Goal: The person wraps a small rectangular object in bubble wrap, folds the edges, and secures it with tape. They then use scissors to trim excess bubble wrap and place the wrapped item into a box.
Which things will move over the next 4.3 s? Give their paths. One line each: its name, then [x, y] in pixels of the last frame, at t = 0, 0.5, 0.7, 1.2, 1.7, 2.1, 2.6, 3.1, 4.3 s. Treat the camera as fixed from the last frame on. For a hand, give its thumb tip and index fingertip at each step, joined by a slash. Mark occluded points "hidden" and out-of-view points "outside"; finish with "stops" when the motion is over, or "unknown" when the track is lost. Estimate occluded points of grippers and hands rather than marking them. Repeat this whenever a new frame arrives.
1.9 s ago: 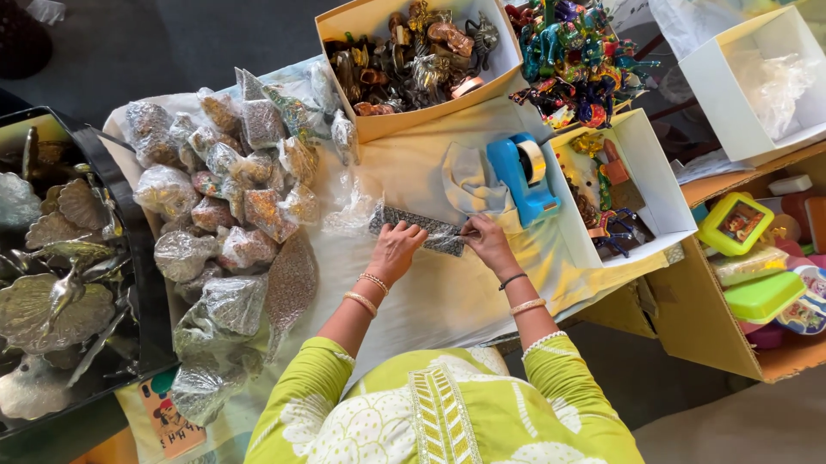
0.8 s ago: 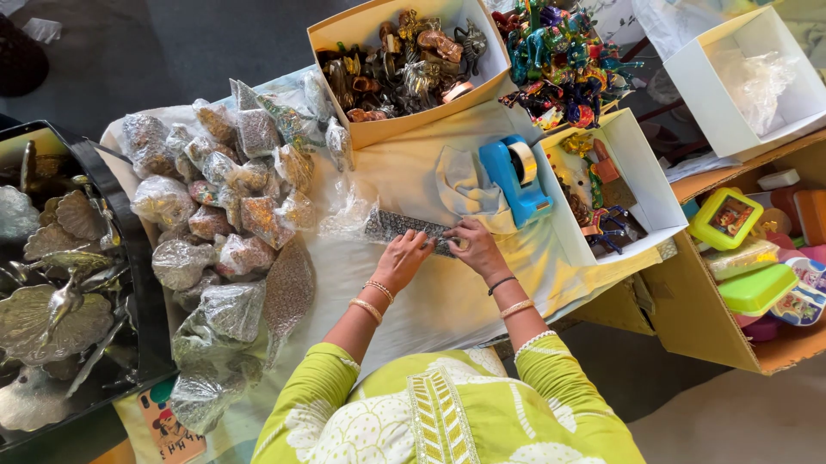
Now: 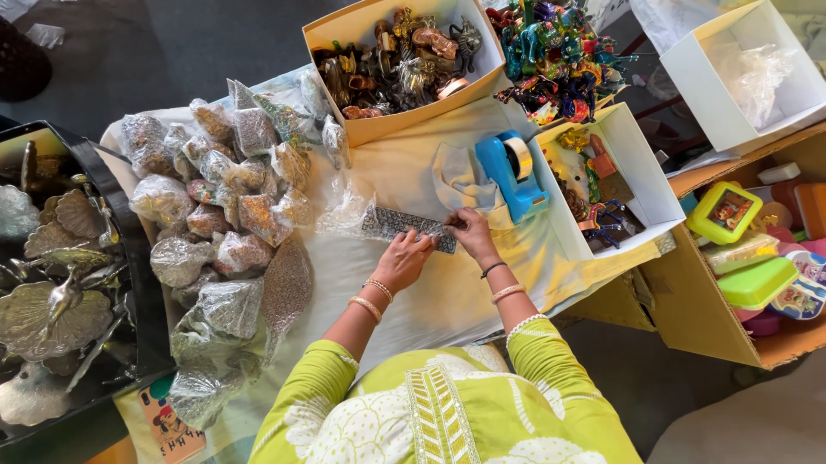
right hand: [445, 230]/[447, 223] [560, 191]/[562, 186] [547, 189]/[548, 188] [538, 193]/[543, 192] [547, 201]/[554, 199] [536, 208]/[541, 210] [526, 242]/[529, 241] [444, 227]/[448, 229] [450, 242]/[456, 225]

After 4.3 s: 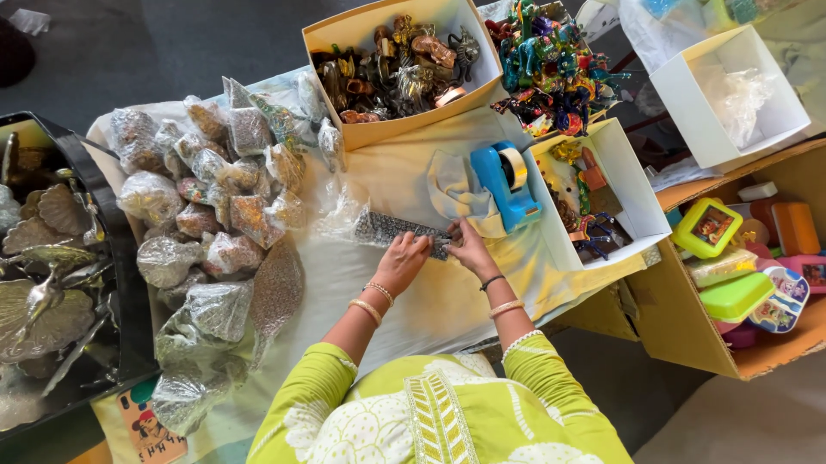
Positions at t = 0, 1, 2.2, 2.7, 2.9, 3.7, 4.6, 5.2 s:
left hand: [418, 254]/[430, 237] [389, 259]/[399, 230] [358, 277]/[351, 254] [343, 259]/[354, 248] [361, 265]/[356, 253] [339, 258]/[348, 251] [338, 258]/[344, 255] [365, 261]/[360, 248]
right hand: [444, 247]/[450, 230] [404, 248]/[404, 236] [389, 267]/[387, 254] [386, 255]/[382, 247] [387, 257]/[380, 250] stops

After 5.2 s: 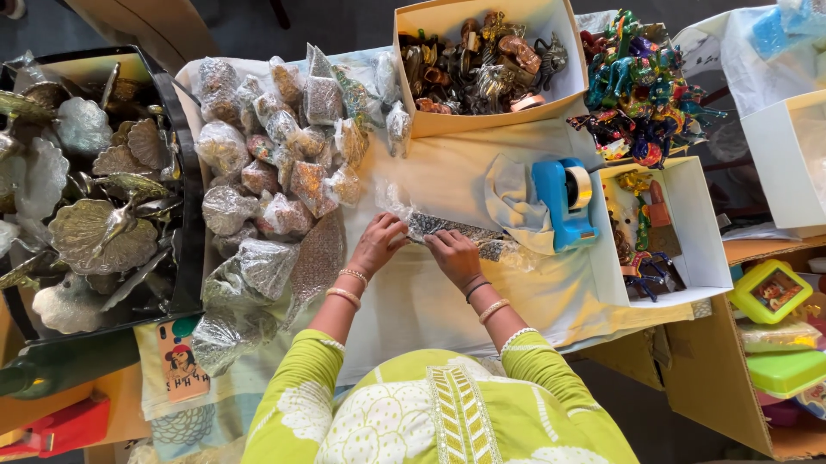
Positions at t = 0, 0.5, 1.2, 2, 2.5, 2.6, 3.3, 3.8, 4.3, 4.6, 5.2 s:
left hand: [407, 241]/[405, 227] [400, 237]/[398, 233] [400, 242]/[404, 240] [396, 239]/[405, 234] [407, 259]/[418, 238] [407, 256]/[418, 237] [400, 254]/[415, 232] [404, 251]/[420, 231] [402, 250]/[421, 232] [412, 243]/[422, 231] [411, 250]/[437, 242]
right hand: [428, 243]/[427, 238] [429, 246]/[424, 236] [441, 244]/[433, 231] [429, 242]/[431, 233] [430, 239]/[431, 235] [431, 238]/[432, 234] [431, 249]/[428, 234] [433, 254]/[430, 232] [460, 250]/[452, 235] [447, 242]/[447, 233] [447, 235]/[451, 231]

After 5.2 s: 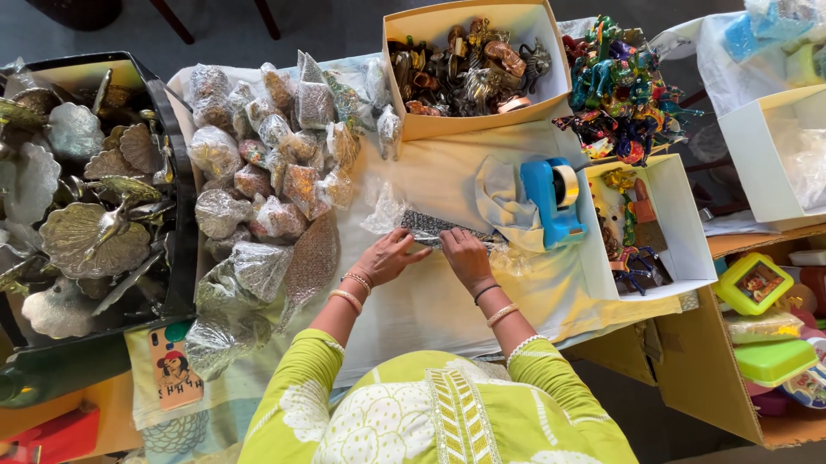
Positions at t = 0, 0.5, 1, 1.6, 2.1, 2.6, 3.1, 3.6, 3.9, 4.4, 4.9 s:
right hand: [441, 240]/[444, 236] [436, 239]/[441, 233] [435, 248]/[436, 237] [438, 242]/[442, 240] [447, 252]/[438, 242] [555, 247]/[558, 238] [585, 223]/[588, 221] [604, 223]/[604, 223] [576, 217]/[581, 218] [584, 222]/[585, 224] [578, 234]/[591, 233]

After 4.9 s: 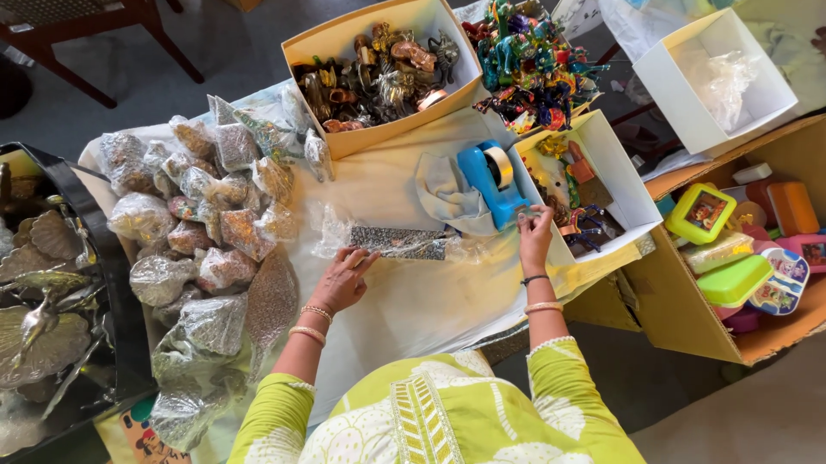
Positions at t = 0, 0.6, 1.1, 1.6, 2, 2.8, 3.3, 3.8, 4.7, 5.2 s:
dark rectangular object in bubble wrap: [398, 242] [395, 246] [394, 249] [394, 252] [393, 251] [391, 249] [391, 249] [385, 247] [364, 260] [377, 257]
left hand: [358, 282]/[376, 252] [357, 285]/[375, 254] [355, 287]/[372, 257] [357, 290]/[372, 260] [357, 292]/[370, 262] [356, 290]/[368, 262] [356, 290]/[368, 261] [356, 281]/[360, 262] [364, 270]/[352, 245] [376, 271]/[371, 254]
right hand: [520, 212]/[532, 208] [517, 218]/[517, 222] [495, 240]/[497, 241] [378, 255]/[384, 254] [373, 254]/[378, 250] [388, 260]/[383, 247] [381, 263]/[385, 245] [377, 258]/[383, 229] [376, 260]/[381, 234] [388, 253]/[388, 241]

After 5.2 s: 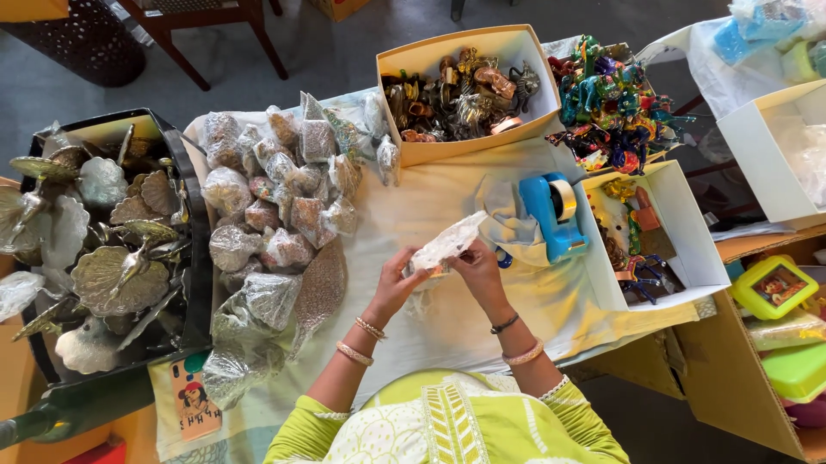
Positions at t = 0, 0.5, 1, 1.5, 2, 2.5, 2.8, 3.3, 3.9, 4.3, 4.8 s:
dark rectangular object in bubble wrap: [436, 258] [427, 257] [415, 261] [407, 258] [411, 268] [412, 277] [407, 277] [411, 276] [417, 273] [417, 271] [432, 261]
left hand: [434, 271]/[432, 254] [416, 260]/[421, 249] [387, 254]/[397, 241] [400, 258]/[390, 241] [394, 260]/[388, 242] [388, 269]/[404, 261] [383, 271]/[403, 260] [399, 270]/[400, 252] [406, 272]/[409, 253] [419, 271]/[417, 252] [414, 268]/[422, 234]
right hand: [447, 257]/[449, 245] [445, 272]/[448, 251] [411, 260]/[412, 242] [425, 243]/[416, 236] [431, 258]/[430, 250] [443, 267]/[431, 268] [412, 265]/[410, 252] [424, 253]/[424, 252] [418, 274]/[424, 256] [429, 264]/[432, 257] [457, 259]/[454, 243]

